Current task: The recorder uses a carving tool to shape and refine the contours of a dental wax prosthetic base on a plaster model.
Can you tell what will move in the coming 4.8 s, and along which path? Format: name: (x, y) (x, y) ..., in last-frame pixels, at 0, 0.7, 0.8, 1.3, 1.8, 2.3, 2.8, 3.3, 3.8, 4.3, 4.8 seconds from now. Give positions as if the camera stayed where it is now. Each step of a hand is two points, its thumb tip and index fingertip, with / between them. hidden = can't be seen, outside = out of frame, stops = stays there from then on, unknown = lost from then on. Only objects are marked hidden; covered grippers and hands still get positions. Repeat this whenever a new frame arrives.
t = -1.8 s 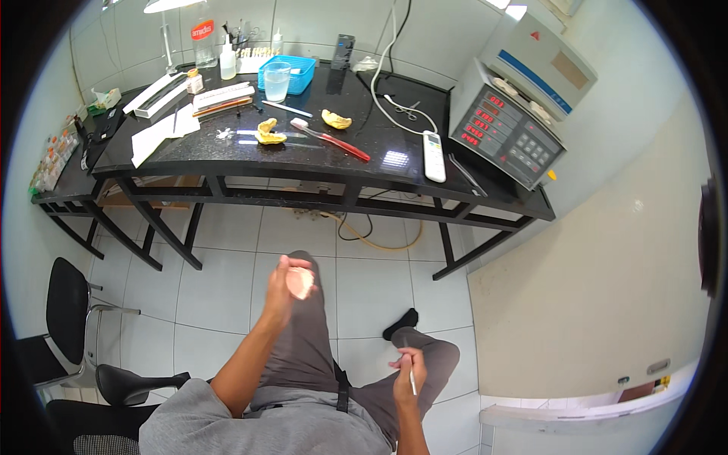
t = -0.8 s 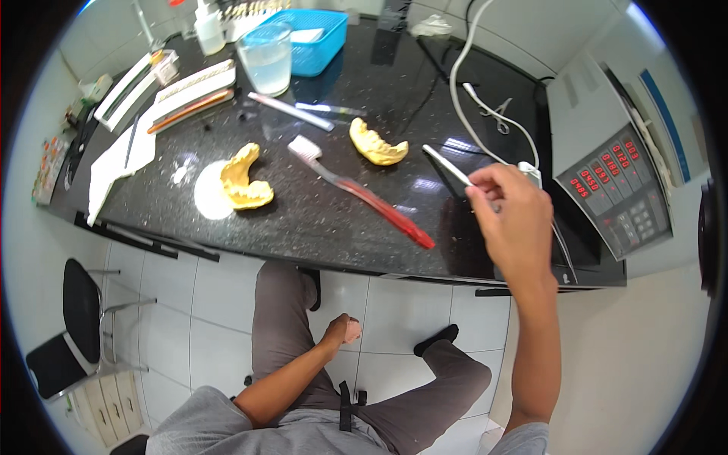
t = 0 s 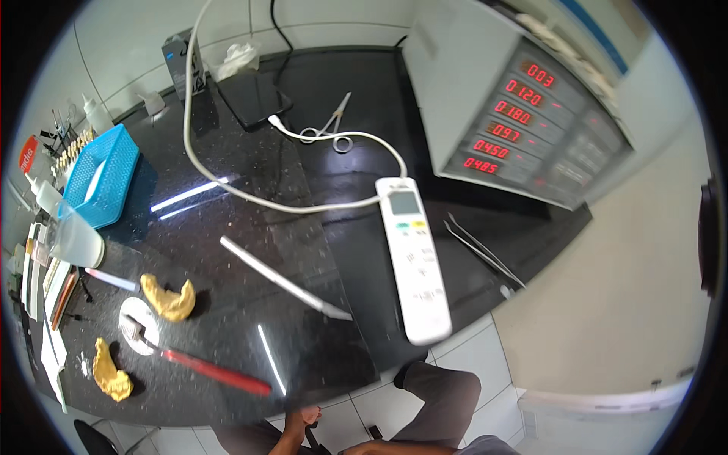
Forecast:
pink plaster dental model: (309, 414) (347, 409) (353, 408) (310, 443) (245, 451) (253, 452) (205, 368) (224, 353) (225, 344) stops
red toothbrush: (193, 362) (193, 362) (193, 362) (193, 362) (206, 372) (409, 374) (293, 215) (290, 230) stops
left hand: (296, 397)/(311, 401) (337, 415)/(349, 419) (345, 397)/(360, 401) (274, 433)/(317, 418) (200, 440)/(238, 423) (211, 449)/(248, 418) (197, 369)/(196, 341) (209, 347)/(200, 335) (207, 339)/(194, 324) stops
right hand: outside/(347, 452) (348, 422)/(345, 419) (347, 412)/(345, 408) (373, 423)/(377, 422) (274, 381)/(225, 366) (437, 379)/(414, 365) (313, 217)/(307, 209) (582, 155)/(570, 138) (624, 107)/(605, 86) (621, 108)/(602, 87) (610, 88)/(596, 74)

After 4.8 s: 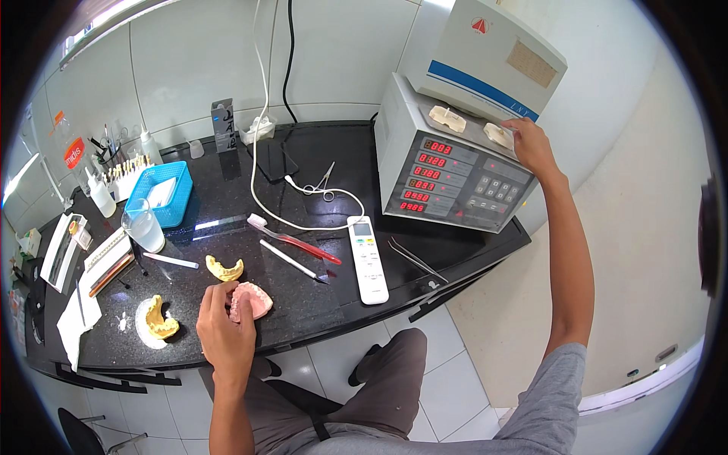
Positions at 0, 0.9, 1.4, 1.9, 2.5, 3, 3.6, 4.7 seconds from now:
right hand: (517, 134)/(506, 126) (509, 112)/(512, 115) (504, 123)/(507, 125) (501, 120)/(507, 125) (508, 125)/(503, 116) (538, 174)/(528, 180) (321, 374)/(318, 369) (313, 372)/(315, 376)

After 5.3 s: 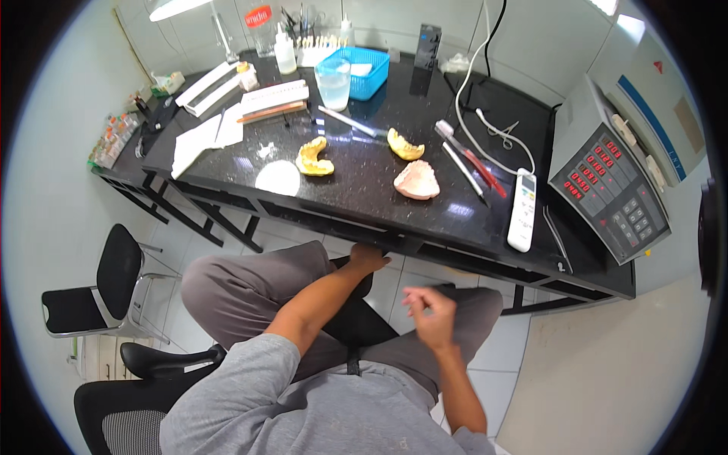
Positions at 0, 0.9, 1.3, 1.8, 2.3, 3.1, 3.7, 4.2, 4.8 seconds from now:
pink plaster dental model: (416, 180) (416, 180) (416, 180) (414, 194) (376, 210) (381, 213) stops
silver carving knife: (464, 172) (465, 162) (471, 188) (454, 192) (442, 188) (443, 185) (442, 183) (443, 187) (444, 193)
left hand: (378, 263)/(370, 246) (412, 272)/(417, 255) (414, 216)/(406, 141) (414, 218)/(407, 175) (361, 214)/(368, 195) (366, 214)/(377, 199) (367, 209)/(379, 201) (370, 209)/(379, 197) (372, 216)/(378, 198)
right hand: (412, 293)/(407, 289) (483, 184)/(482, 166) (454, 187)/(469, 183) (415, 210)/(443, 195) (422, 184)/(423, 171) (414, 193)/(422, 193) (415, 192)/(420, 194) (416, 194)/(420, 197) (415, 198)/(418, 201)

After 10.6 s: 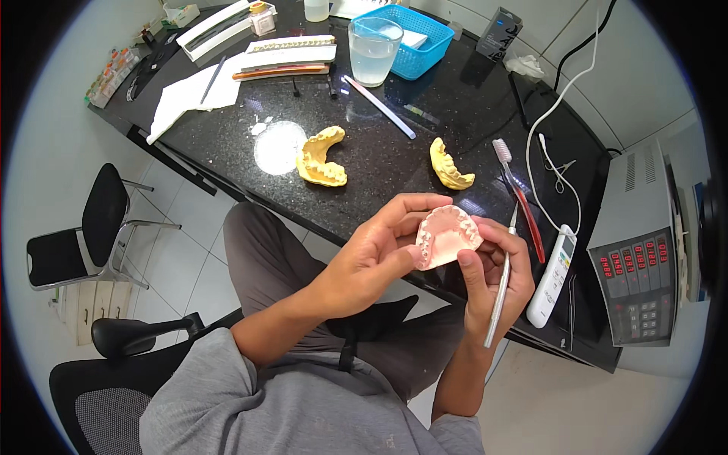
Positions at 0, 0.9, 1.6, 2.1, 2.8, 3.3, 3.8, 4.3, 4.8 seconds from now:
pink plaster dental model: (447, 237) (407, 308) (381, 321) (367, 296) (340, 270) (352, 267) (351, 269) (356, 275) (366, 309)
silver carving knife: (503, 279) (463, 331) (527, 250) (470, 408) (380, 337) (392, 327) (380, 322) (392, 357) (528, 277)
red toothbrush: (521, 199) (521, 199) (516, 198) (474, 336) (360, 302) (366, 301) (373, 293) (369, 317) (518, 218)
left hand: (427, 252)/(444, 197) (384, 303)/(420, 277) (353, 283)/(407, 293) (336, 266)/(384, 268) (331, 257)/(347, 257) (348, 250)/(361, 254) (347, 252)/(361, 255) (349, 258)/(364, 261) (366, 298)/(383, 293)
right hand: (459, 250)/(480, 228) (424, 306)/(437, 294) (527, 218)/(530, 200) (467, 360)/(470, 336) (375, 317)/(368, 299) (380, 314)/(370, 297) (382, 301)/(377, 283) (382, 332)/(375, 317) (527, 237)/(532, 221)

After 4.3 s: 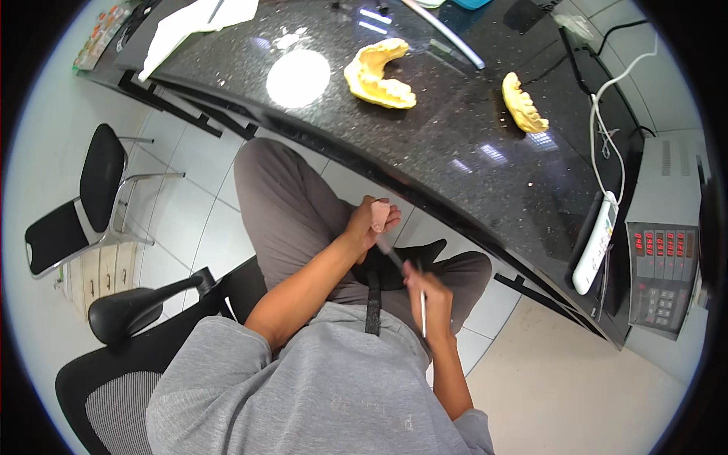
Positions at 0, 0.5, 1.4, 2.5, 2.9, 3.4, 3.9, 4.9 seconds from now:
pink plaster dental model: (380, 216) (400, 256) (530, 162) (529, 144) (532, 152) (483, 198) (460, 198) (461, 197)
silver carving knife: (423, 309) (584, 240) (562, 235) (563, 232) (564, 238) (541, 293) (513, 294) (512, 285)
red toothbrush: (400, 265) (579, 175) (575, 155) stops
left hand: (373, 197)/(389, 201) (401, 244)/(418, 239) (532, 197)/(546, 124) (540, 175)/(534, 104) (543, 190)/(538, 107) (492, 224)/(473, 143) (470, 229)/(456, 156) (471, 231)/(462, 158)
right hand: (413, 281)/(407, 265) (587, 198)/(593, 181) (571, 176)/(555, 179) (543, 175)/(548, 165) (548, 182)/(551, 170) (527, 252)/(555, 237) (475, 250)/(506, 250) (478, 250)/(502, 249)

